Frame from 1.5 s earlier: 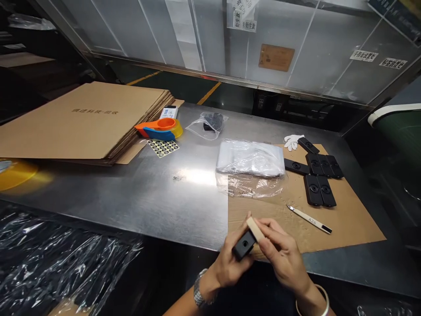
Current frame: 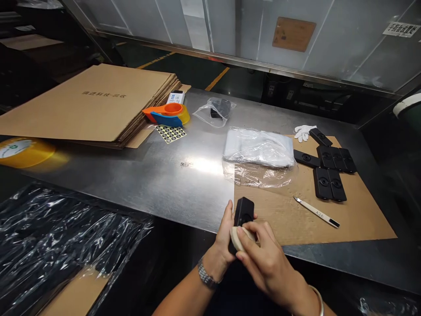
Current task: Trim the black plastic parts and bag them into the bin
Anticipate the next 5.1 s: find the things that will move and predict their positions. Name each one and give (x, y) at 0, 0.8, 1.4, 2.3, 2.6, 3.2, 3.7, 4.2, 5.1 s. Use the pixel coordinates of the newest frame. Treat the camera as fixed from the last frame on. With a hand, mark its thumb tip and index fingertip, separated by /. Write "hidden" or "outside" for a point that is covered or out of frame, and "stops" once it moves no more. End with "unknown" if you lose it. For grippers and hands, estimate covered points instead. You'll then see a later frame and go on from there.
black plastic shell: (242, 221) (252, 223) (244, 217) (230, 212) (228, 212) (225, 212) (225, 212) stops
beige wedge-shaped block: (239, 239) (282, 212) stops
cream-handled utility knife: (317, 212) (318, 212) (302, 223) (253, 261) (250, 261) (264, 244) (258, 244) stops
left hand: (235, 202)/(255, 215) (244, 207)/(258, 207) (233, 201)/(254, 207) (212, 199)/(222, 184) (210, 201)/(217, 184) (208, 199)/(216, 185) (208, 200)/(216, 185) (210, 199)/(217, 186) (210, 202)/(216, 187)
right hand: (245, 252)/(235, 230) (300, 208)/(299, 199) (297, 221)/(295, 213) (249, 257)/(254, 277) (246, 258)/(251, 280) (266, 250)/(257, 231) (262, 250)/(256, 232) (263, 249)/(257, 232) (262, 252)/(255, 235)

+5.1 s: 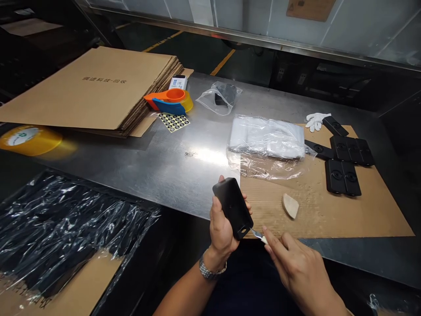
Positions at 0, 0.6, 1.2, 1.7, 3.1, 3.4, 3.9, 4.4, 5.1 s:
black plastic shell: (233, 208) (233, 206) (229, 207) (219, 211) (234, 210) (237, 210) (244, 209) (243, 211) (261, 232)
cream-handled utility knife: (267, 241) (269, 237) (257, 255) (252, 253) (270, 241) (270, 241) (285, 241) (281, 234) (274, 232)
left hand: (216, 195)/(221, 178) (218, 190)/(228, 180) (208, 198)/(212, 177) (195, 211)/(194, 185) (219, 190)/(229, 179) (223, 192)/(229, 179) (231, 189)/(252, 195) (229, 194)/(253, 200) (257, 208)/(270, 223)
right hand: (271, 247)/(263, 228) (274, 242)/(265, 224) (260, 262)/(250, 250) (261, 264)/(252, 238) (273, 245)/(273, 248) (272, 243)/(273, 250) (270, 240)/(272, 249) (268, 228)/(274, 243) (260, 236)/(265, 236)

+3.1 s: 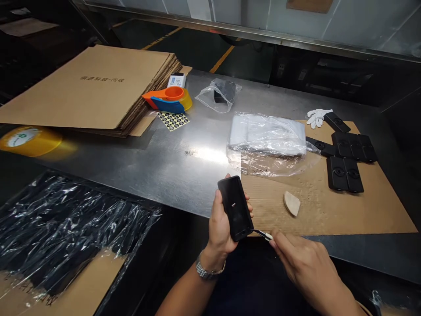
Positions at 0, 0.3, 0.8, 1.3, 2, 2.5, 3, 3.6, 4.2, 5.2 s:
black plastic shell: (236, 208) (238, 209) (246, 207) (246, 210) (264, 231) (267, 248) (268, 242) (256, 221) (266, 203) (267, 202)
cream-handled utility knife: (272, 239) (271, 239) (288, 239) (283, 233) (277, 230) (292, 217) (294, 215) (292, 246) (324, 198) (339, 205)
left hand: (220, 189)/(229, 177) (224, 191)/(230, 177) (232, 187)/(253, 193) (230, 192)/(254, 198) (258, 206)/(272, 221) (264, 214)/(279, 234) (262, 212)/(274, 223) (248, 199)/(270, 216) (263, 190)/(263, 187) (272, 160)/(275, 153)
right hand: (275, 243)/(275, 245) (273, 241)/(275, 248) (272, 238)/(274, 247) (269, 226)/(276, 240) (261, 234)/(267, 234) (275, 213)/(278, 225) (275, 212)/(270, 209) (274, 251)/(273, 215) (320, 201)/(322, 193) (278, 146)/(280, 141)

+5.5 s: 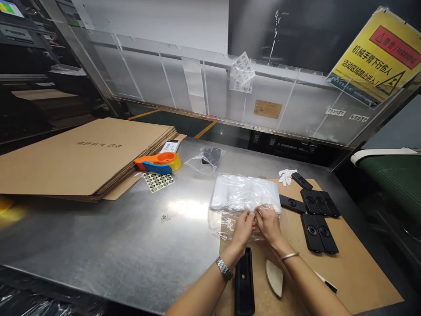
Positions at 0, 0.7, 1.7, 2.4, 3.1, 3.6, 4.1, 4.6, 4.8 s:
small clear plastic bag: (255, 216) (247, 231) (234, 238) (243, 243) (235, 290) (239, 297) (235, 285) stops
left hand: (256, 212)/(258, 214) (246, 222)/(248, 221) (239, 238)/(235, 230) (237, 240)/(242, 233) (225, 280)/(218, 302) (239, 298)/(240, 294) (216, 269)/(212, 276) (219, 277)/(218, 277) (238, 285)/(233, 300)
right hand: (257, 211)/(255, 214) (252, 227)/(254, 219) (254, 205)/(258, 197) (250, 232)/(252, 238) (222, 308)/(236, 308) (231, 293)/(237, 304) (251, 278)/(253, 259) (240, 287)/(249, 295) (233, 303)/(246, 309)

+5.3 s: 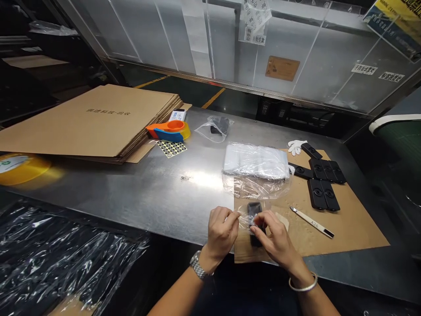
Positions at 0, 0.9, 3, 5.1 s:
black plastic shell: (256, 224) (262, 252) hidden hidden
left hand: (234, 216)/(241, 216) (244, 222)/(248, 222) unknown
right hand: (255, 224)/(255, 227) (271, 254)/(265, 258) unknown

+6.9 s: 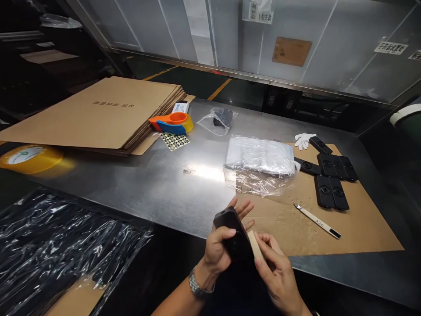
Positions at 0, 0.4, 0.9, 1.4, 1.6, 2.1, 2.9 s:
black plastic shell: (235, 237) (242, 249) (246, 242) (243, 235) (239, 230) (259, 239) (257, 246)
beige wedge-shaped block: (255, 246) (266, 236) (249, 246) (253, 265) (275, 238) (290, 216) (290, 216)
left hand: (236, 229)/(238, 199) (234, 210)/(258, 209) (241, 213)/(254, 211) (235, 207)/(247, 211) (237, 206)/(247, 210) (273, 250)/(267, 221) (270, 254)/(263, 222)
right hand: (256, 258)/(250, 234) (272, 252)/(266, 229) (252, 259)/(241, 234) (256, 277)/(251, 266) (275, 245)/(275, 231) (270, 235)/(267, 219) (271, 239)/(271, 232)

